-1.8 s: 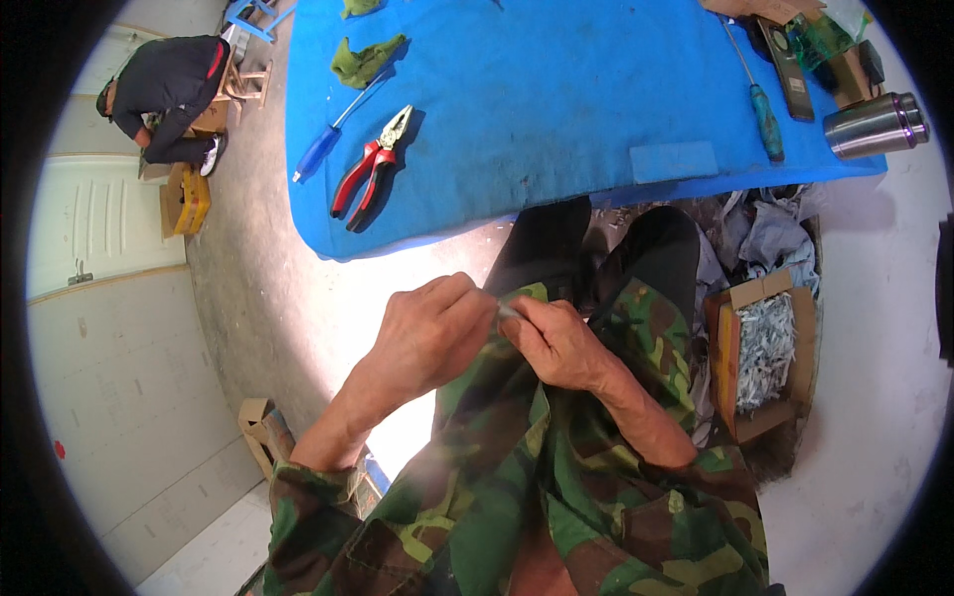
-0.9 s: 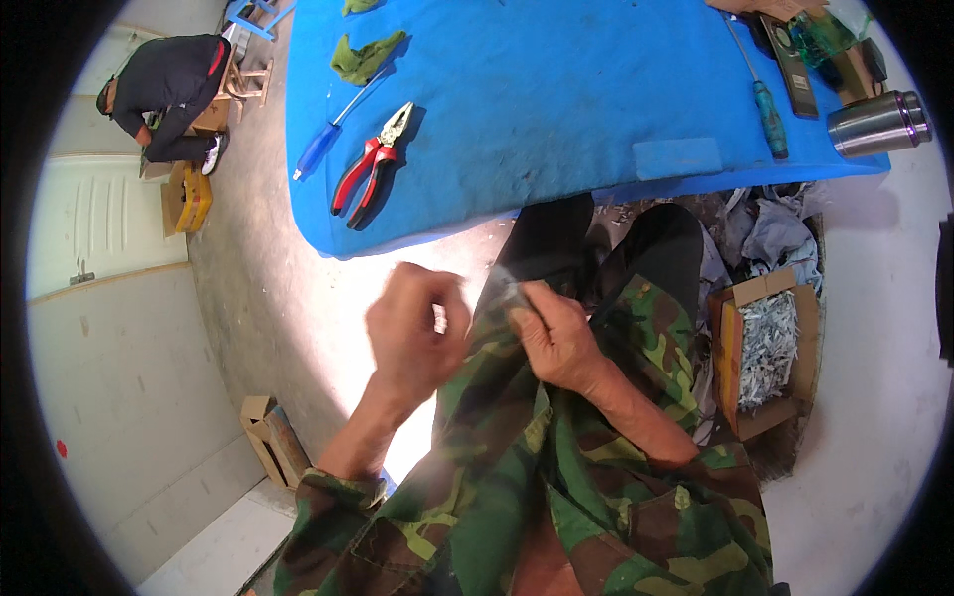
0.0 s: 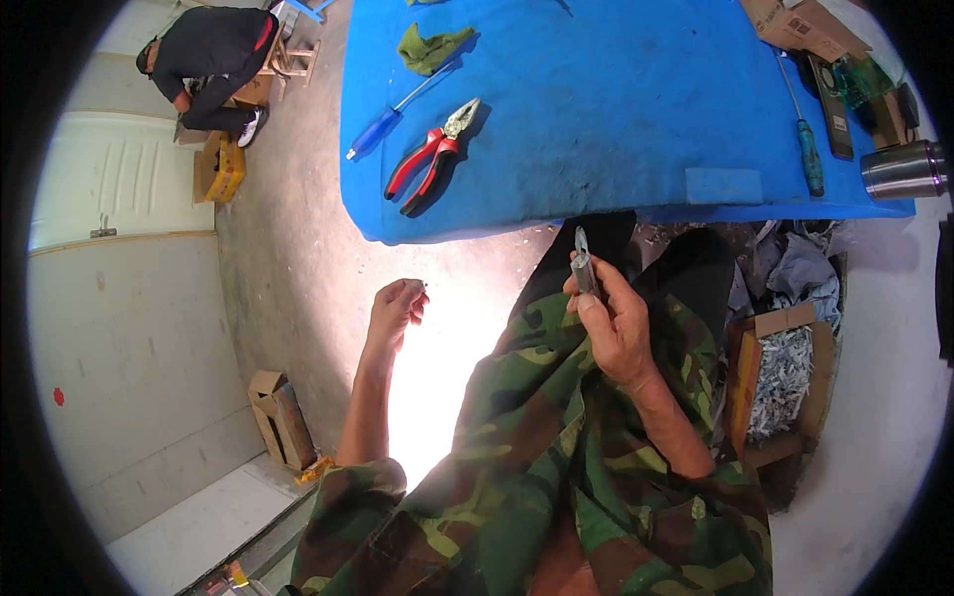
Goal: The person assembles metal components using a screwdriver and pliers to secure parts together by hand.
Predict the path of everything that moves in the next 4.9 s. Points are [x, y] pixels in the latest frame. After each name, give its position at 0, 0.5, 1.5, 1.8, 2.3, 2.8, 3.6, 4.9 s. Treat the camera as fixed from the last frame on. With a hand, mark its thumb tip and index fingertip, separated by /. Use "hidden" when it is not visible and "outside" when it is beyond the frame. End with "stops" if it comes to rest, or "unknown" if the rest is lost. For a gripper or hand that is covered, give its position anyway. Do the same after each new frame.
grey metal latch assembly: [584, 273] [580, 262] [562, 292] [558, 302] [567, 294] [566, 293] [571, 311] [632, 241]
small metal slider with thin rod: hidden hidden hidden hidden hidden hidden [574, 335] [602, 225]
left hand: [419, 286]/[426, 293] [428, 313]/[426, 315] [520, 265]/[536, 255] [518, 270]/[536, 262] [536, 272]/[552, 259] [538, 264]/[556, 255] [561, 242]/[572, 242] [388, 160]/[368, 142]
right hand: [582, 300]/[577, 265] [573, 291]/[580, 252] [583, 316]/[561, 305] [579, 319]/[559, 302] [581, 309]/[565, 299] [587, 301]/[564, 303] [583, 295]/[564, 305] [652, 243]/[633, 227]

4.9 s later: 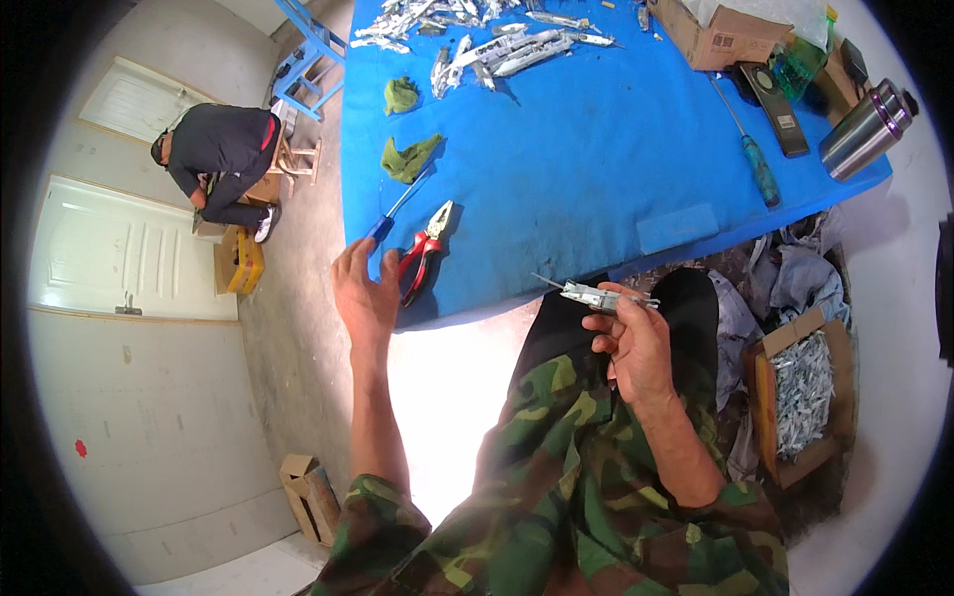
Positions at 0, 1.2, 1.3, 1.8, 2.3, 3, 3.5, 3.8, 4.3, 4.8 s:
grey metal latch assembly: [604, 299] [718, 283] [698, 292] [706, 297] [665, 264] [618, 263] [608, 263] [604, 266] stops
small metal slider with thin rod: [574, 291] [704, 265] [684, 278] [690, 281] [646, 246] [597, 246] [590, 246] stops
dark green-handled screwdriver: [748, 145] [748, 145] [748, 145] [727, 141] [556, 288] [511, 359] [505, 349] [502, 351] [494, 344] [495, 337]
left hand: [389, 257]/[370, 243] [671, 217]/[656, 192] [720, 202]/[698, 172] [739, 171]/[705, 147] [546, 323]/[544, 281] [504, 384]/[498, 350] [489, 378]/[491, 340] [481, 382]/[485, 342] [476, 377]/[479, 334] [477, 372]/[485, 330]
right hand: [621, 297]/[604, 287] [742, 294]/[727, 284] [725, 303]/[710, 291] [726, 311]/[711, 293] [681, 279]/[675, 266] [627, 267]/[629, 265] [618, 273]/[618, 274] [612, 275]/[610, 286] [604, 275]/[608, 294] [599, 279]/[611, 296]

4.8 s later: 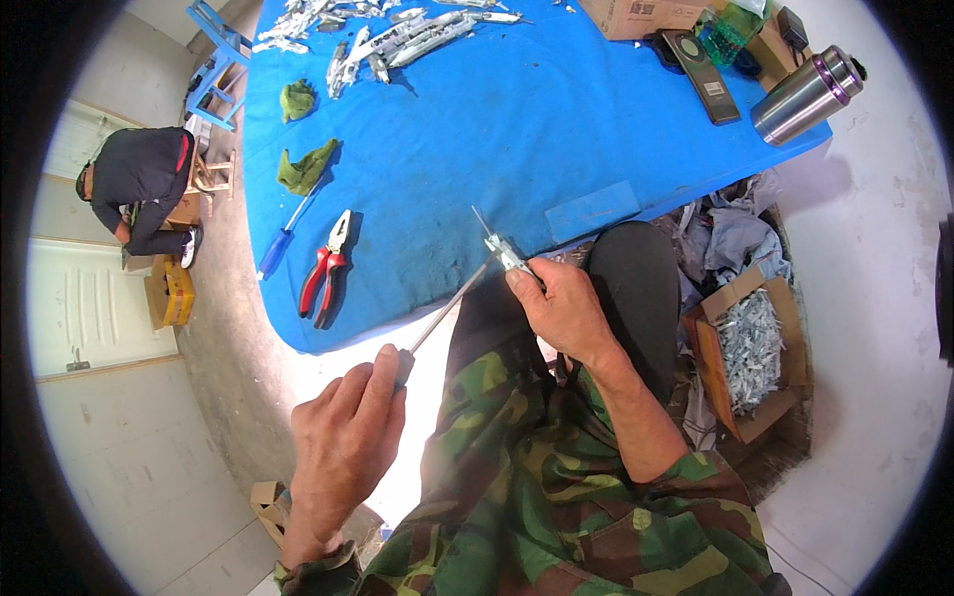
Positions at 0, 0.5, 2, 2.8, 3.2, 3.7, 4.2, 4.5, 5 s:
grey metal latch assembly: [511, 261] [509, 261] [512, 253] [513, 261] [507, 293] [496, 302] [505, 286] [510, 292] [518, 287]
small metal slider with thin rod: [495, 243] [492, 247] [494, 243] [494, 240] [481, 271] [475, 285] [473, 275] [478, 284] [478, 292]
dark green-handled screwdriver: [404, 359] [389, 338] [415, 331] [371, 308] [396, 225] [378, 220] stops
left hand: [395, 394]/[394, 352] [379, 367]/[376, 329] [414, 354]/[408, 327] [377, 333]/[362, 303] [404, 261]/[387, 233] [453, 268]/[470, 271] [446, 258]/[467, 262] [450, 265]/[472, 264] [461, 280]/[471, 266]
right hand: [514, 274]/[529, 289] [516, 275]/[520, 296] [527, 255]/[521, 287] [530, 280]/[510, 292] [524, 308]/[499, 319] [511, 315]/[500, 333] [524, 307]/[497, 312] [526, 306]/[496, 314] [536, 302]/[506, 308]

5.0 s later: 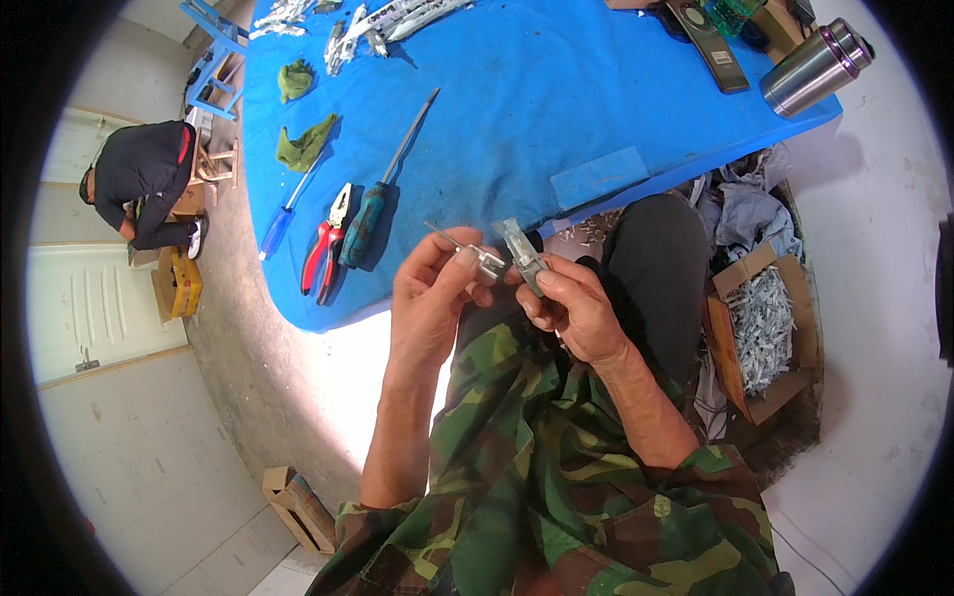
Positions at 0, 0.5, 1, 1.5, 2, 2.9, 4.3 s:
grey metal latch assembly: [525, 256] [533, 253] [539, 252] [511, 242] [516, 266] [526, 320] [532, 285]
small metal slider with thin rod: [483, 262] [487, 259] [493, 260] [369, 206] hidden hidden hidden
left hand: [465, 250]/[475, 235] [460, 254]/[477, 235] [467, 256]/[482, 237] [360, 218]/[366, 191] [628, 259]/[618, 206] [486, 309]/[486, 279] [503, 300]/[505, 297]
right hand: [543, 271]/[512, 278] [551, 269]/[520, 273] [556, 265]/[524, 269] [530, 263]/[503, 271] [508, 244]/[506, 260] [537, 332]/[523, 314] [530, 296]/[516, 287]

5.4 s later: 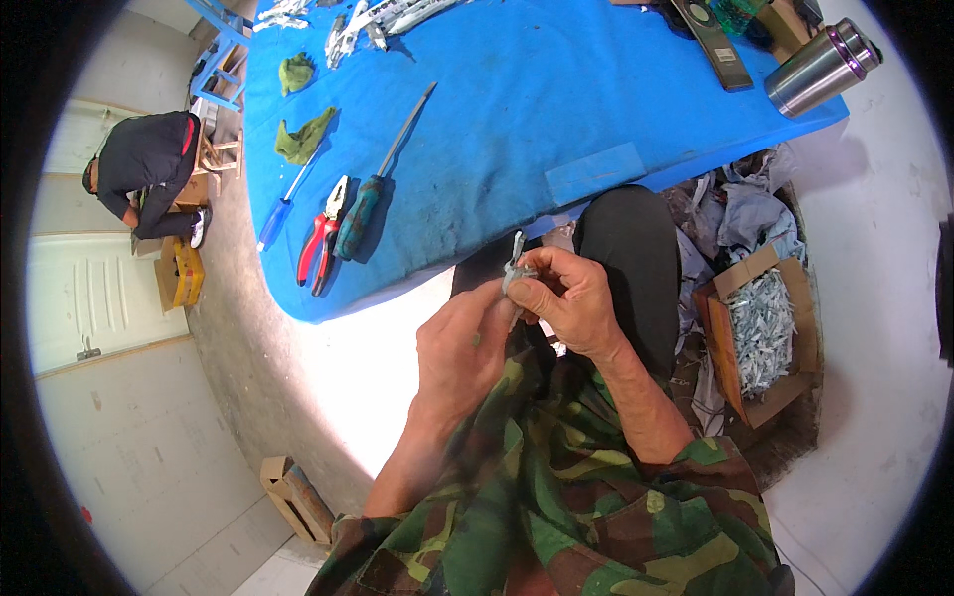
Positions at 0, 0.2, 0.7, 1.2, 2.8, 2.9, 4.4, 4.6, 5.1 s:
grey metal latch assembly: [517, 273] [518, 268] [521, 275] [519, 278] [538, 262] [538, 261] [521, 259] [529, 257] [531, 261]
red and black pliers: [325, 226] [325, 226] [325, 226] [325, 226] [325, 226] [325, 218] [409, 301] [478, 304] [503, 310]
left hand: [508, 303]/[501, 281] [504, 298]/[501, 277] [508, 303]/[504, 283] [498, 307]/[500, 282] [358, 243]/[337, 221] [358, 238]/[337, 216] [383, 346]/[428, 303] [454, 348]/[497, 316] [505, 363]/[513, 326]
right hand: [513, 287]/[513, 273] [510, 283]/[511, 269] [513, 291]/[522, 292] [507, 296]/[517, 295] [534, 269]/[529, 271] [532, 271]/[528, 271] [520, 284]/[525, 236] [527, 284]/[533, 237] [530, 285]/[532, 244]

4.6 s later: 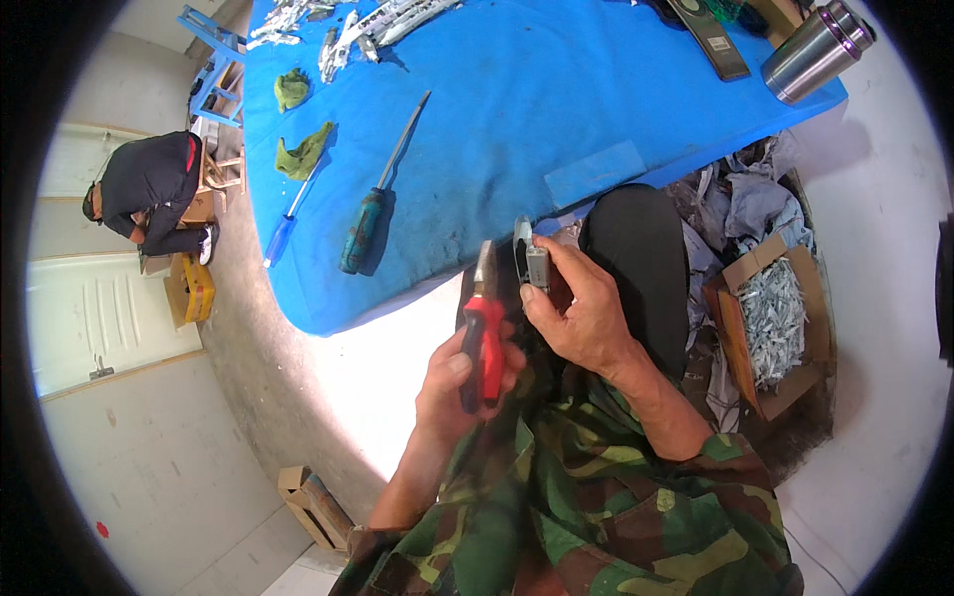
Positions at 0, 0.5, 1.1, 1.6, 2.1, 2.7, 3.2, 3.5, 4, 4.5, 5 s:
grey metal latch assembly: [532, 262] [534, 266] [527, 273] [528, 271] [523, 280] [519, 282] [536, 290] [540, 294] [535, 294] [539, 299] [533, 308]
red and black pliers: [483, 311] [509, 316] [494, 327] [483, 322] [496, 323] [492, 331] [493, 343] [492, 346] [476, 345] [481, 349] [471, 355]
left hand: [460, 357]/[504, 322] [512, 369]/[520, 331] [511, 359]/[512, 342] [482, 348]/[474, 304] [496, 345]/[493, 310] [497, 348]/[490, 328] [500, 353]/[496, 333] [501, 354]/[497, 334] [474, 366]/[471, 333] [471, 373]/[470, 336] [462, 372]/[462, 339]
right hand: [531, 289]/[535, 242] [534, 290]/[534, 249] [525, 301]/[528, 256] [529, 300]/[532, 250] [527, 307]/[528, 257] [530, 308]/[530, 273] [552, 301]/[533, 278] [560, 298]/[533, 276] [525, 314]/[542, 288] [532, 308]/[544, 292] [532, 315]/[534, 300]

